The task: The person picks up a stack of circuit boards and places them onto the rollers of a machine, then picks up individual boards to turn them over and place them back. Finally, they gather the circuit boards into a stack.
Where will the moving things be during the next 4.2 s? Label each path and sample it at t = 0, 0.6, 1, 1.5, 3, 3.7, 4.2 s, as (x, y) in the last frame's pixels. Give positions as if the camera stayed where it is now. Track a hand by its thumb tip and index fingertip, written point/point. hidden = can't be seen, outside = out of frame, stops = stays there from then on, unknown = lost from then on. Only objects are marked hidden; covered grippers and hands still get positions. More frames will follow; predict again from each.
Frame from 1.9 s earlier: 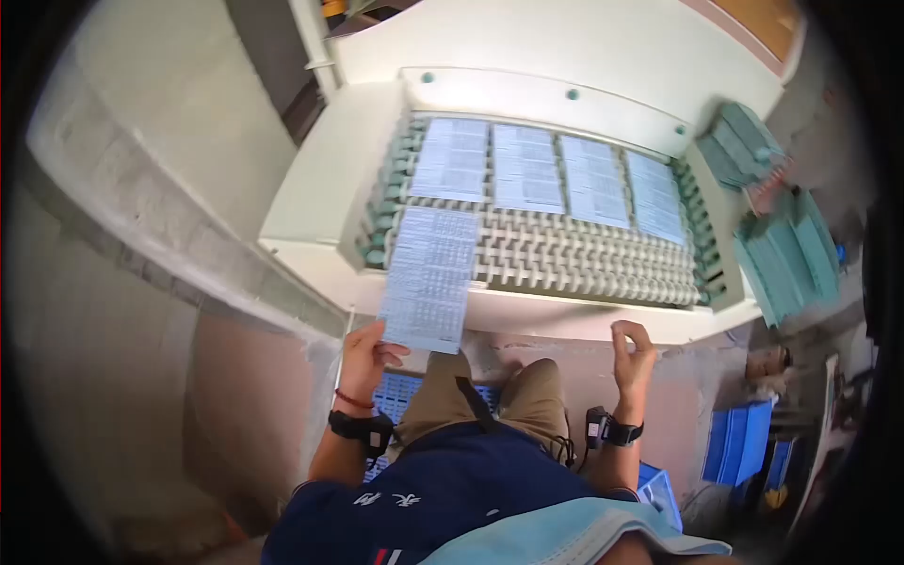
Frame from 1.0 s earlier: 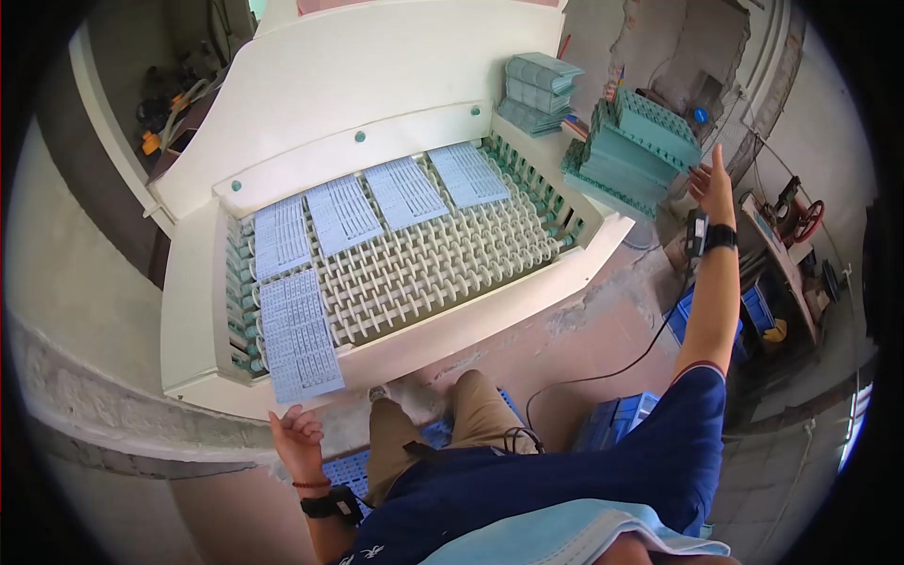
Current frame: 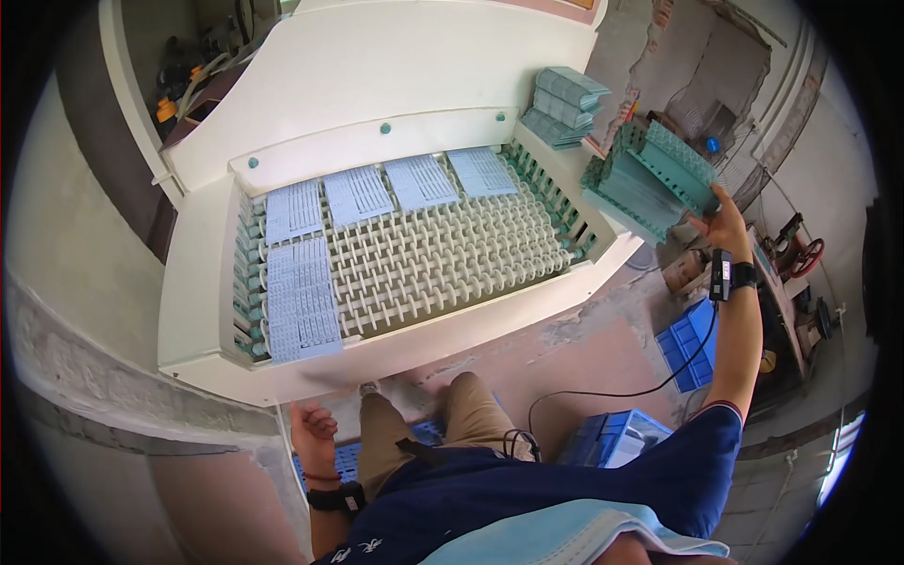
stack of green circuit boards: (677, 169) (675, 171) (591, 200) (238, 312) (185, 301) stops
green circuit board: hidden hidden hidden hidden hidden (164, 308) (235, 316)
left hand: (289, 404)/(312, 410) (287, 410)/(309, 413) (280, 415)/(302, 416) (266, 457)/(286, 456) (146, 347)/(148, 334) (169, 354)/(151, 347) (215, 403)/(193, 386)
right hand: (713, 183)/(703, 191) (714, 193)/(706, 193) (649, 235)/(630, 225) (285, 291)/(282, 290) (214, 279)/(222, 281) (209, 291)/(223, 296) (297, 306)/(300, 311)

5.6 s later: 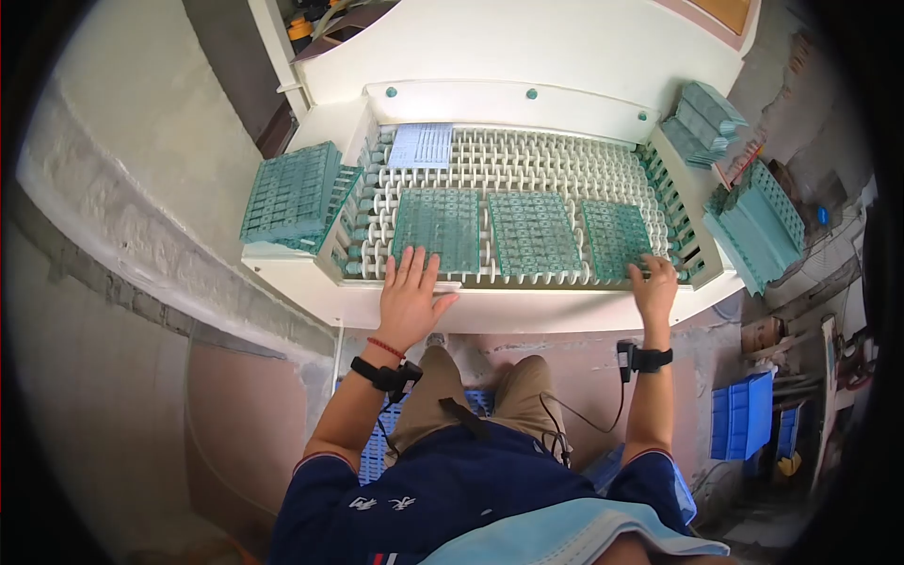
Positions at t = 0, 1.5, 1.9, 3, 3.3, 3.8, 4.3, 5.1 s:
green circuit board: (436, 230) (424, 180) stops
green circuit board: (617, 240) (582, 164) stops
green circuit board: hidden hidden hidden (432, 286) (432, 259) (428, 175) stops
green circuit board: hidden (300, 216) (456, 295) (503, 284) (532, 258) (625, 256) (626, 241) (577, 229)
left hand: (453, 293)/(436, 258) (303, 281)/(277, 264) (415, 340)/(446, 340) (415, 325)/(422, 330) (395, 289)/(400, 296) (407, 302)/(401, 288) (430, 299)/(423, 266) (263, 237)/(236, 235)
right hand: (638, 269)/(648, 259) (381, 212)/(384, 220) (521, 322)/(518, 325) (559, 317)/(554, 321) (583, 286)/(578, 292) (667, 283)/(661, 293) (630, 283)/(644, 270) (495, 299)/(499, 292)

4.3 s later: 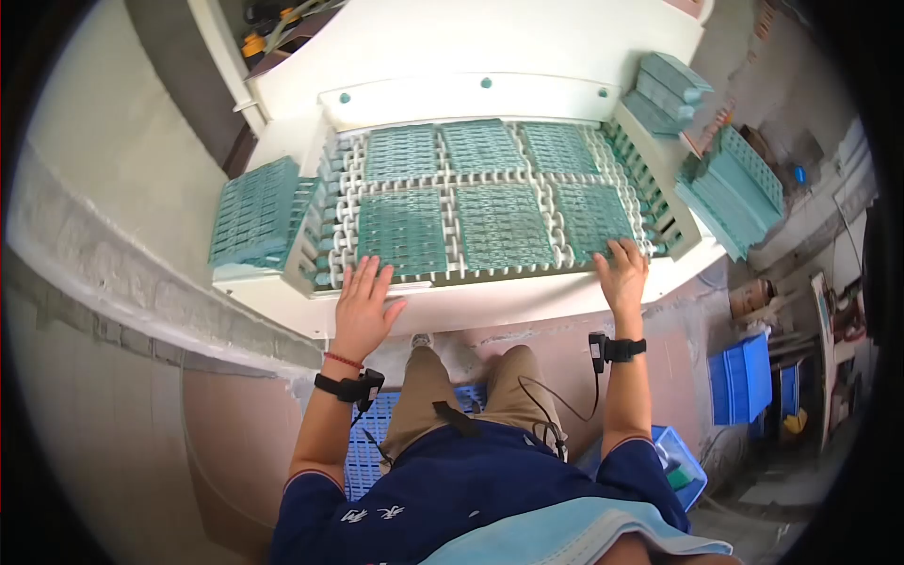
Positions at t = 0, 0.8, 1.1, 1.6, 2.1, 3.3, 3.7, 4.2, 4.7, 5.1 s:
green circuit board: (595, 220) (522, 151) stops
green circuit board: hidden hidden hidden hidden hidden hidden (367, 312) (395, 266) (385, 247) (353, 240)
green circuit board: hidden hidden (260, 207) (295, 213) (440, 295) (427, 298) (437, 286) (503, 245) (579, 229) (618, 232)
left hand: (401, 302)/(389, 269) (228, 259)/(204, 260) (250, 267)/(217, 265) (272, 300)/(246, 284) (393, 339)/(422, 326) (389, 337)/(403, 336) (392, 324)/(401, 325) (375, 290)/(355, 295) (409, 301)/(392, 270) (393, 300)/(373, 270)
right hand: (605, 262)/(619, 247) (463, 295)/(466, 287) (333, 241)/(341, 230) (329, 213)/(333, 226) (498, 317)/(494, 324) (486, 323)/(484, 326) (495, 305)/(495, 308) (554, 271)/(551, 278) (627, 251)/(622, 262) (669, 266)/(664, 268)

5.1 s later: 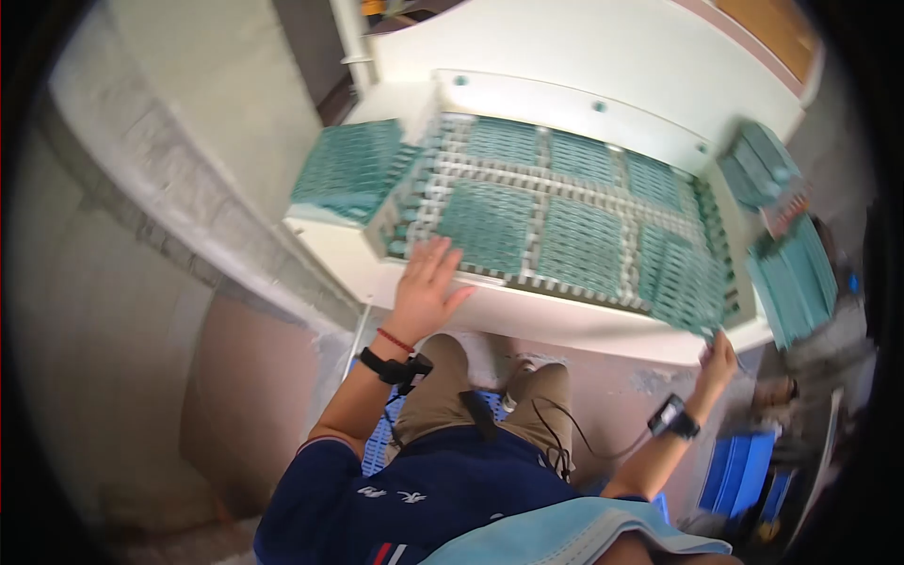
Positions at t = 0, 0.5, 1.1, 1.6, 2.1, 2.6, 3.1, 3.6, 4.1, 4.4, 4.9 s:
green circuit board: (685, 287) (655, 301) (625, 308) (637, 306) (639, 299) (599, 285) (565, 271) (581, 239) stops
green circuit board: hidden hidden (347, 171) (343, 188) (358, 190) (472, 276) (465, 255) (482, 205) stops
green circuit board: hidden hidden hidden hidden hidden hidden hidden (362, 164) (497, 272) (544, 297) (528, 301)
left hand: (468, 287)/(458, 252) (326, 203)/(294, 187) (329, 228)/(333, 212) (313, 246)/(307, 230) (310, 246)/(316, 238) (422, 310)/(427, 302) (404, 282)/(406, 280) (342, 212)/(341, 195) (443, 322)/(457, 312) (486, 348)/(499, 333) (474, 342)/(494, 335)
right hand: (720, 334)/(715, 334) (698, 345)/(690, 342) (678, 343)/(668, 343) (675, 349)/(667, 346) (673, 350)/(664, 350) (644, 336)/(636, 338) (631, 322)/(619, 322) (646, 337)/(636, 337) (597, 342)/(573, 337) (574, 351)/(565, 353) (564, 345)/(557, 347)

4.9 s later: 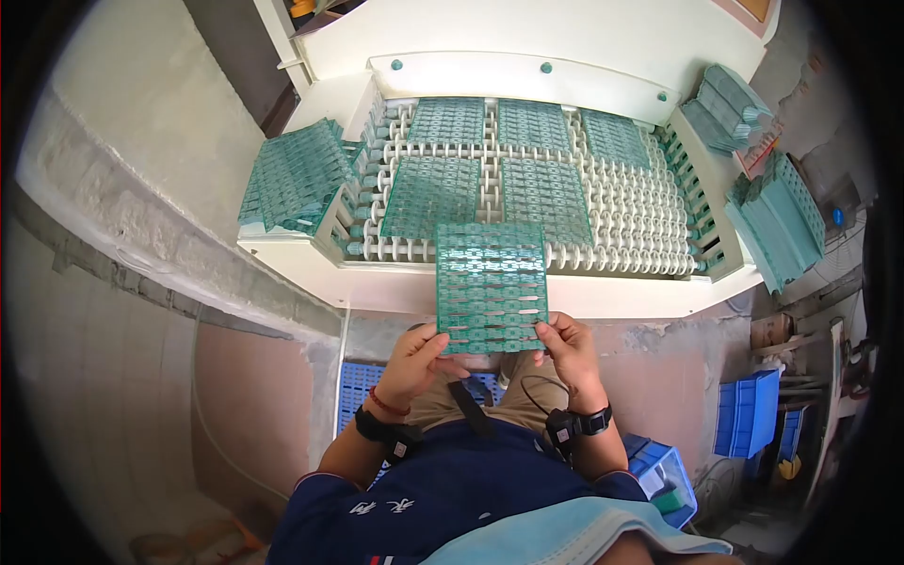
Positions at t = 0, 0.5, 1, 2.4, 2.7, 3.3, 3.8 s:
green circuit board: (492, 287) (524, 266) (635, 193) (580, 151) stops
green circuit board: hidden (444, 282) (441, 292) (431, 267) (434, 242) (434, 150) (434, 150)
green circuit board: hidden hidden hidden (355, 263) (465, 245) (451, 242) (451, 242)
left hand: (444, 337)/(464, 325) (428, 332)/(438, 321) (406, 343)/(415, 333) (390, 307)/(401, 300) (385, 276)/(397, 279) (292, 232)/(270, 211) (331, 267)/(334, 258)
right hand: (540, 325)/(533, 327) (590, 288)/(585, 291) (671, 225)/(678, 220) (582, 271)/(580, 286) (600, 281)/(594, 295) (619, 288)/(608, 298) (568, 304)/(560, 311)

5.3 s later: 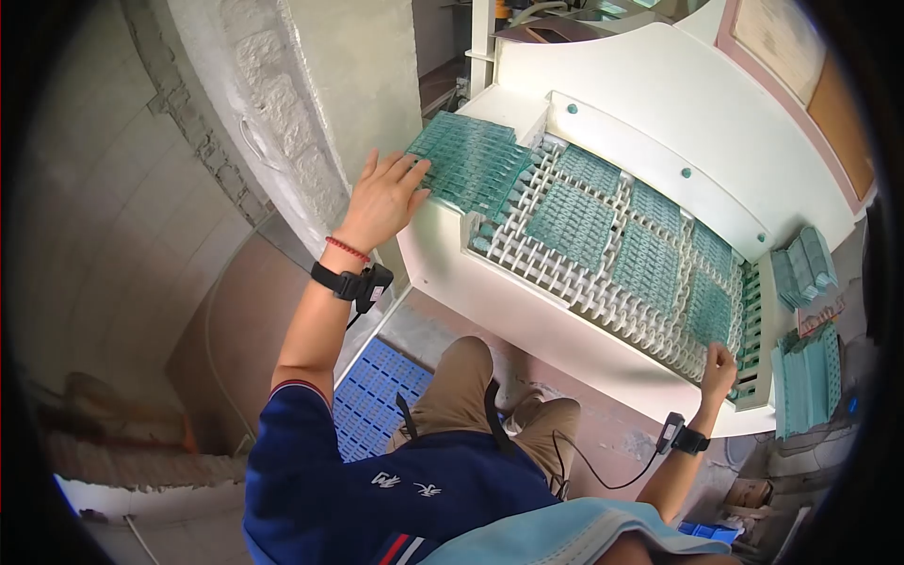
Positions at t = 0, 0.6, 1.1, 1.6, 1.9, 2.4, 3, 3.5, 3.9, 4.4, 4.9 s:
green circuit board: (709, 309) (721, 279) stops
green circuit board: hidden hidden hidden hidden (561, 286) (575, 270) (587, 256) (590, 249) (569, 228) stops
green circuit board: hidden hidden hidden hidden hidden hidden (635, 300) (644, 288) (640, 275) stops
green circuit board: (473, 161) (481, 165) (470, 157) (558, 265) (597, 307) (636, 315) (705, 348) (708, 327) stops
left hand: (421, 192)/(425, 161) (432, 187)/(407, 162) (444, 209)/(420, 178) (492, 292)/(516, 293) (531, 324)/(543, 326) (522, 279)/(521, 283) (548, 298)/(549, 266) (551, 293)/(550, 252) (546, 297)/(544, 253) (423, 175)/(389, 160) (452, 205)/(414, 178)
right hand: (715, 345)/(717, 346) (548, 261)/(546, 265) (515, 183)/(510, 191) (590, 323)/(588, 324) (600, 365)/(596, 365) (643, 370)/(640, 370) (712, 393)/(706, 396) (622, 330)/(644, 317) (628, 322)/(651, 312) (576, 317)/(589, 306) (510, 184)/(521, 184)

